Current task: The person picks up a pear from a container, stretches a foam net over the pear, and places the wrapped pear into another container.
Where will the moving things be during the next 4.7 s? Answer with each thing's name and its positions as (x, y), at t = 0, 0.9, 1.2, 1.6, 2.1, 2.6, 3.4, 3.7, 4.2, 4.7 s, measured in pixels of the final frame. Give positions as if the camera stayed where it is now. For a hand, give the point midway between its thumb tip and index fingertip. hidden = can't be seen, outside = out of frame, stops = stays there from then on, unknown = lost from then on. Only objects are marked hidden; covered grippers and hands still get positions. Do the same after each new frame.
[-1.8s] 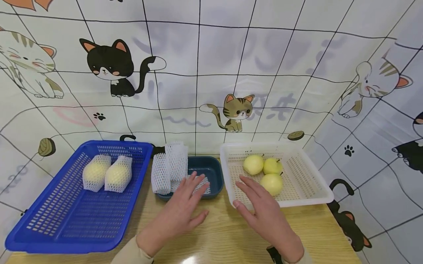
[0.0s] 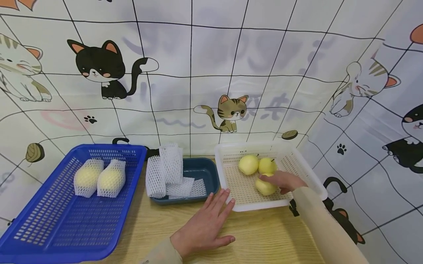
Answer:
yellow pear: (266, 185) (266, 178) (268, 175) (266, 176) (257, 180) (233, 202) (194, 238) (191, 241) stops
right hand: (270, 177) (268, 176) (270, 172) (269, 174) (262, 179) (235, 199) (195, 231) (191, 236) (196, 231) (199, 225)

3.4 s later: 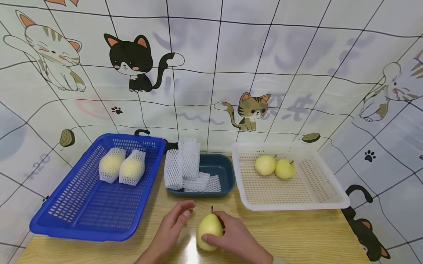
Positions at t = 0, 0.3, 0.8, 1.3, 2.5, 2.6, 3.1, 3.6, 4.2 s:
white foam net: (173, 169) (173, 169) (173, 169) (173, 169) (175, 171) (175, 172) (196, 182) (201, 188) (210, 194)
left hand: (194, 208) (193, 211) (194, 215) (192, 208) (170, 172) (169, 173) (186, 183) (202, 186) (205, 192)
right hand: (210, 226) (205, 231) (211, 226) (214, 220) (216, 209) (216, 208) (210, 193) (209, 190) (219, 185)

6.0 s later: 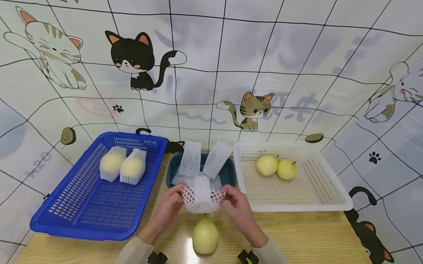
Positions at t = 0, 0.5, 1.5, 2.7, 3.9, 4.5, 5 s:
yellow pear: (205, 236) (205, 236) (205, 236) (205, 236) (205, 233) (206, 230) (208, 225)
white foam net: (202, 195) (201, 201) (205, 209) (205, 214) (204, 223) (206, 223) (208, 221)
left hand: (189, 200) (192, 203) (197, 212) (207, 233) (205, 231) (206, 227) (207, 226)
right hand: (222, 200) (217, 208) (223, 216) (211, 235) (209, 229) (210, 227) (214, 224)

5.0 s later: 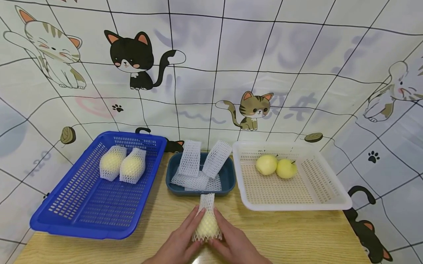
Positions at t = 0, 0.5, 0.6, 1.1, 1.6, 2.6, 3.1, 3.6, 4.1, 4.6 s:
left hand: (207, 225) (207, 227) (206, 226) (203, 226) (200, 211) (204, 210) (208, 216) (205, 220) (209, 224) (200, 211)
right hand: (213, 223) (217, 223) (217, 223) (212, 226) (216, 216) (213, 218) (214, 221) (212, 226) (221, 217) (223, 210)

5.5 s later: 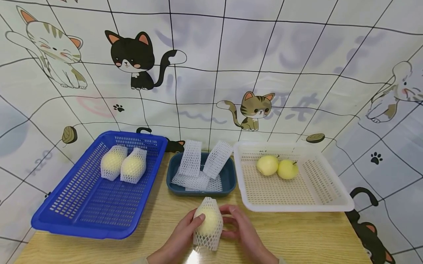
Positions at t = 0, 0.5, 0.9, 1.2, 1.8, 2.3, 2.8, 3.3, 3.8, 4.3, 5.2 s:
yellow pear: (208, 221) (201, 218) (184, 211) (157, 191) (109, 172) (111, 180) (101, 188) (99, 192) stops
white foam net: (208, 224) (201, 223) (185, 215) (158, 194) (109, 176) (110, 185) (101, 190) (99, 194) stops
left hand: (205, 211) (205, 214) (190, 206) (163, 186) (112, 173) (112, 182) (105, 187) (105, 188) (122, 158) (186, 180) (251, 226)
right hand: (227, 207) (224, 209) (225, 209) (225, 210) (223, 213) (221, 218) (219, 221) (222, 221) (232, 217) (254, 208) (290, 186)

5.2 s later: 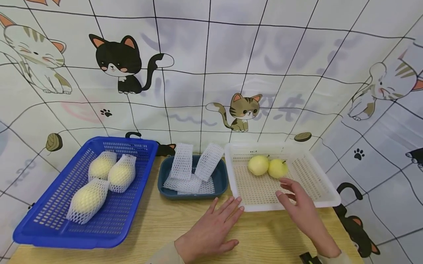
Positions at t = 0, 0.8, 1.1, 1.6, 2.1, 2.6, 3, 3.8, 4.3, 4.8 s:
yellow pear: (278, 169) (278, 169) (278, 169) (278, 169) (277, 168) (280, 166) (285, 157) (277, 169) (251, 189) (216, 216)
right hand: (280, 184) (295, 150) (289, 152) (282, 158) (277, 162) (279, 161) (285, 151) (280, 161) (256, 183) (222, 209)

